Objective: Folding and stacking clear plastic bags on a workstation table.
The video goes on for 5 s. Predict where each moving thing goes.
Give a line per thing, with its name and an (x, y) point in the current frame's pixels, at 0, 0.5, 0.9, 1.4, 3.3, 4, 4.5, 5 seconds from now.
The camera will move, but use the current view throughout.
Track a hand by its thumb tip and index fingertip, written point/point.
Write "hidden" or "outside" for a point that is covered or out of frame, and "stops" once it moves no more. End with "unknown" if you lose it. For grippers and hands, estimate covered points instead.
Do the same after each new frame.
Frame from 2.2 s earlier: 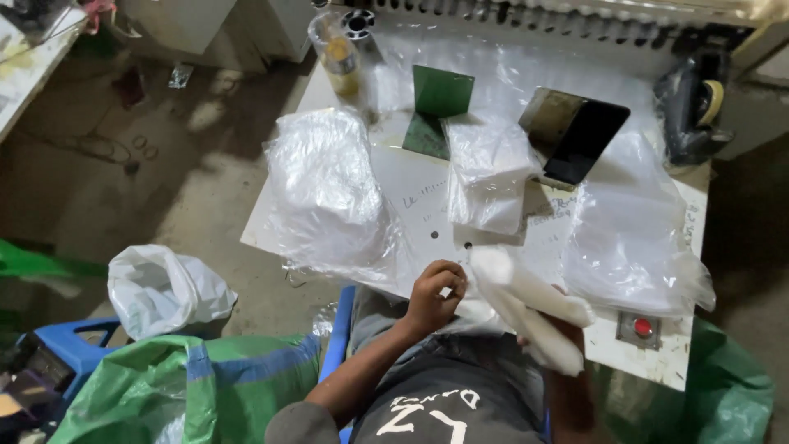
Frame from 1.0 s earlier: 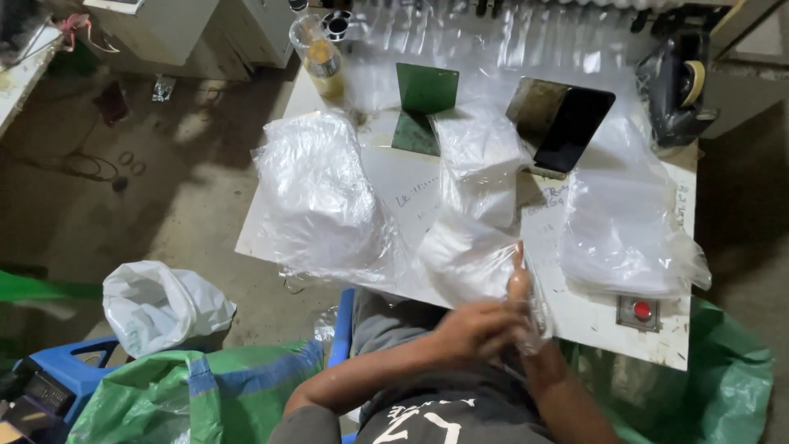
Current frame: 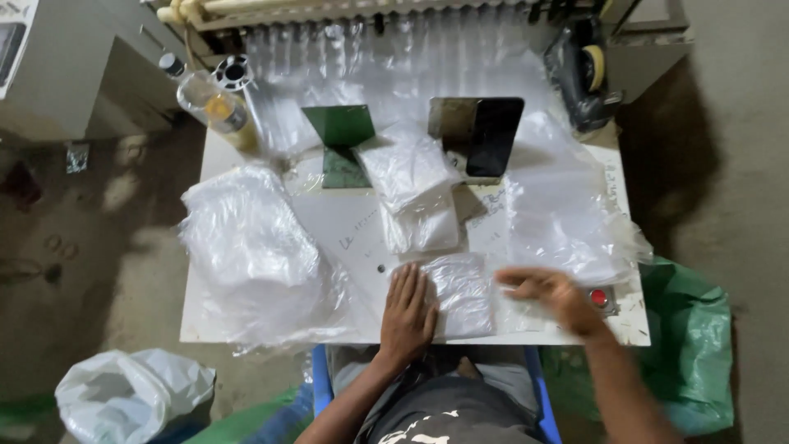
stack of clear plastic bags: (561, 207) (559, 214) (559, 213) (465, 400) (461, 292) (460, 301) (448, 321) (542, 293)
single clear plastic bag: hidden hidden hidden hidden hidden hidden (258, 267) (447, 310)
left hand: (439, 303)/(427, 273) (375, 307)/(369, 294) (491, 308)/(437, 238) (440, 397)/(454, 398) (438, 306)/(427, 273) (435, 302)/(391, 271) (281, 297)/(266, 300) (430, 310)/(446, 293)
right hand: (519, 295)/(504, 270) (553, 189)/(585, 160) (579, 254)/(593, 221) (523, 427)/(498, 347) (404, 337)/(398, 288) (462, 293)/(469, 271) (478, 361)/(445, 316) (553, 313)/(569, 295)

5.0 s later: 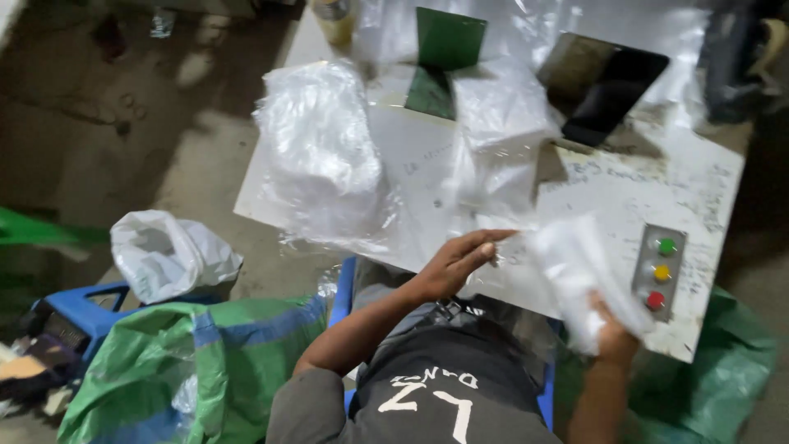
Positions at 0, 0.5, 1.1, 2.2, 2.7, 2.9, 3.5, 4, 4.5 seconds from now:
stack of clear plastic bags: (586, 281) (540, 297) (502, 288) (523, 244) (517, 270) (532, 273) (521, 266) (500, 302) (501, 307)
single clear plastic bag: (505, 253) (526, 263) (536, 259) (527, 250) (536, 273) (551, 276) (532, 263) (505, 291) (501, 304)
left hand: (489, 246)/(508, 237) (482, 252)/(483, 240) (484, 258)/(481, 253) (561, 338)/(561, 329) (515, 321)/(526, 293) (481, 284)/(485, 256) (496, 275)/(502, 245) (517, 250)/(516, 244) (510, 271)/(499, 262)
right hand: (592, 302)/(617, 290) (546, 332)/(548, 304) (515, 305)/(525, 290) (569, 270)/(564, 258) (596, 251)/(600, 235) (474, 271)/(472, 270) (531, 263)/(559, 237) (534, 257)/(533, 253) (522, 274)/(532, 270)

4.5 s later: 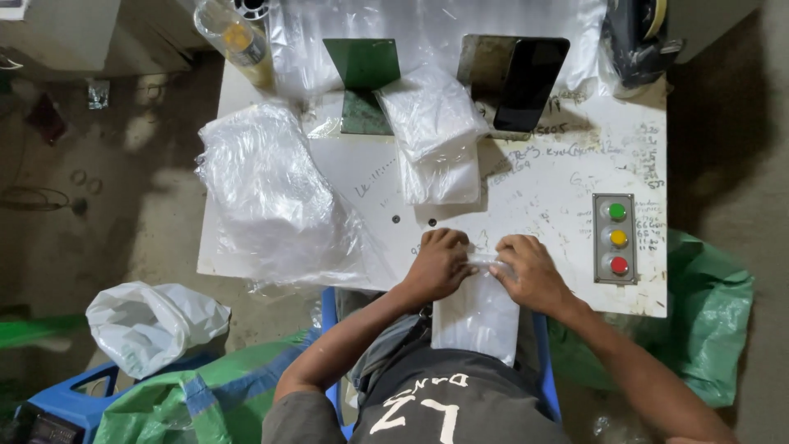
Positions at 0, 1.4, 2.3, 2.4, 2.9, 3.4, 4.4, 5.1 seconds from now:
stack of clear plastic bags: (476, 308) (449, 250) (484, 306) (502, 297) (671, 316) hidden hidden hidden
stack of clear plastic bags: hidden hidden hidden hidden hidden (333, 32) (333, 32) (276, 5)
stack of clear plastic bags: hidden hidden hidden hidden hidden (515, 13) (515, 13) (600, 72)
single clear plastic bag: (476, 306) (449, 250) (484, 306) (502, 297) (671, 316) hidden hidden hidden
left hand: (477, 272)/(465, 265) (478, 275)/(479, 268) (496, 287)/(497, 282) (495, 264)/(497, 260) (493, 277)/(495, 271) (406, 223)/(399, 222) (276, 25)/(312, 55) (297, 85)/(293, 83)
right hand: (488, 272)/(497, 266) (658, 78)/(655, 83) (486, 307)/(496, 283) (512, 305)/(518, 292) (639, 343)/(661, 337) (734, 309)/(731, 310) (534, 27)/(573, 29) (624, 134)/(632, 118)

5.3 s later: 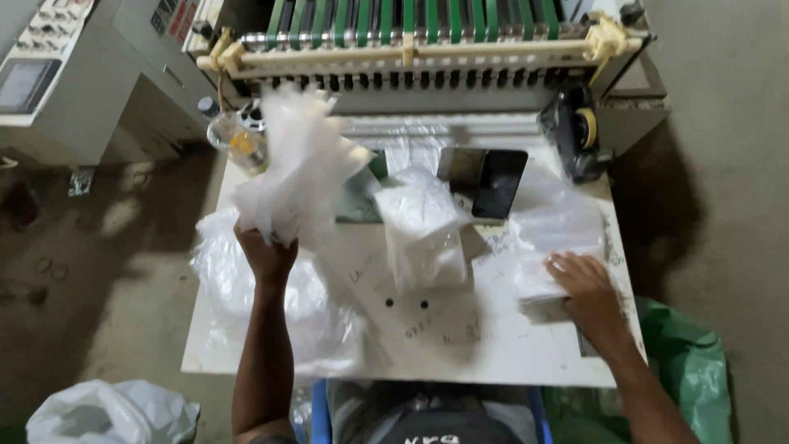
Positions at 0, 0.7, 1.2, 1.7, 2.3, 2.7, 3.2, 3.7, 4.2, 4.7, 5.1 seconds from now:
stack of clear plastic bags: (296, 170) (440, 340) (469, 328) (455, 344) (444, 348) (443, 371) (462, 366) (587, 351) (480, 374) (435, 407) (468, 368)
stack of clear plastic bags: (557, 241) (553, 267) stops
single clear plastic bag: hidden hidden hidden hidden hidden hidden (234, 327) (429, 361) (412, 375) (434, 376) (439, 374)
left hand: (293, 224)/(272, 217) (404, 324)/(410, 327) (433, 364)/(432, 356) (420, 352)/(420, 348) (431, 353)/(420, 337) (408, 352)/(403, 334) (272, 334)/(269, 340) (413, 312)/(442, 321) (373, 342)/(375, 339) (407, 357)/(402, 355) (429, 351)/(426, 335)
right hand: (570, 292)/(547, 260) (494, 317)/(473, 322) (497, 344)/(498, 315) (493, 391)/(516, 338) (483, 360)/(471, 349) (464, 367)/(465, 355) (472, 367)/(471, 346) (599, 376)/(606, 354) (500, 404)/(483, 370) (452, 397)/(452, 373) (500, 368)/(494, 351)

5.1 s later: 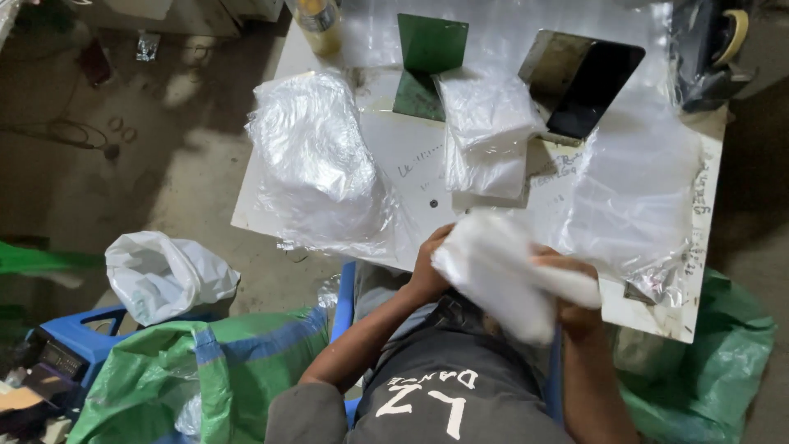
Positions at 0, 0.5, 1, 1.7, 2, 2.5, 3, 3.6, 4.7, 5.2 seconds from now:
stack of clear plastic bags: (508, 274) (558, 244) (490, 232) (483, 242) (488, 237) (485, 242) (474, 242) (474, 242) (474, 242) hidden
stack of clear plastic bags: (629, 197) (629, 197) (629, 197) (629, 197) (629, 197) (629, 197) (628, 196) (540, 316) (471, 318) (488, 243)
single clear plastic bag: (487, 259) (553, 243) (502, 245) (501, 245) (511, 241) (506, 246) (491, 246) (491, 246) (491, 246) hidden
left hand: (471, 252)/(471, 235) (523, 271)/(526, 267) (548, 352)/(558, 341) (458, 235)/(458, 204) (461, 240)/(457, 206) (450, 237)/(444, 213) (425, 235)/(425, 222) (516, 333)/(525, 319) (433, 267)/(478, 298) (453, 252)/(446, 244)
right hand: (541, 283)/(538, 266) (556, 273)/(561, 262) (539, 221)/(504, 209) (522, 238)/(508, 221) (433, 252)/(450, 209) (643, 204)/(643, 197) (658, 148)/(659, 149) (569, 344)/(560, 309) (512, 344)/(505, 318) (514, 265)/(510, 246)

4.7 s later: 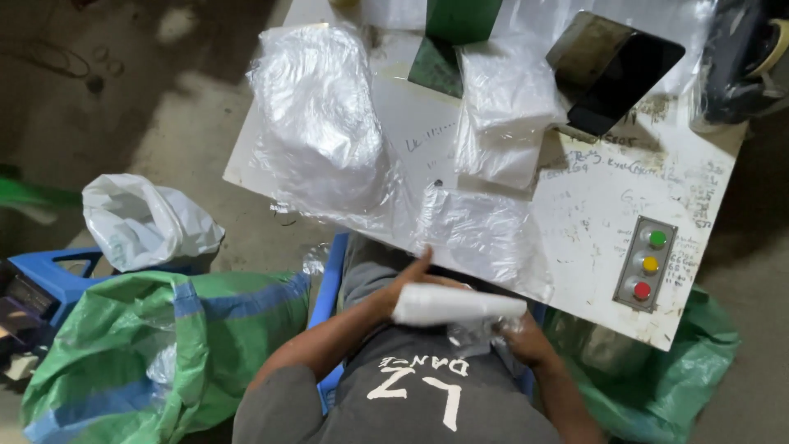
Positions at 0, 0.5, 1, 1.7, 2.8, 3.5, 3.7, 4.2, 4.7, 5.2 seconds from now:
stack of clear plastic bags: (460, 308) (489, 237) (507, 248) (498, 251) (493, 289) (535, 291) (562, 283) (466, 286) (514, 261) (541, 255)
single clear plastic bag: hidden hidden hidden hidden (377, 140) (515, 234) (511, 232) (515, 235) (525, 247) (550, 235)
left hand: (430, 254)/(471, 290) (454, 242)/(447, 233) (442, 240)/(437, 203) (477, 239)/(452, 194) (398, 184)/(396, 188) (486, 259)/(477, 234) (482, 233)/(479, 236) (470, 243)/(463, 238) (469, 234)/(490, 220) (518, 264)/(519, 264)
right hand: (496, 338)/(492, 312) (512, 262)/(511, 242) (446, 237)/(453, 197) (512, 253)/(518, 238) (507, 313)/(509, 294) (545, 311)/(548, 280) (561, 294)/(577, 286) (493, 312)/(493, 294) (506, 303)/(512, 269) (543, 258)/(561, 248)

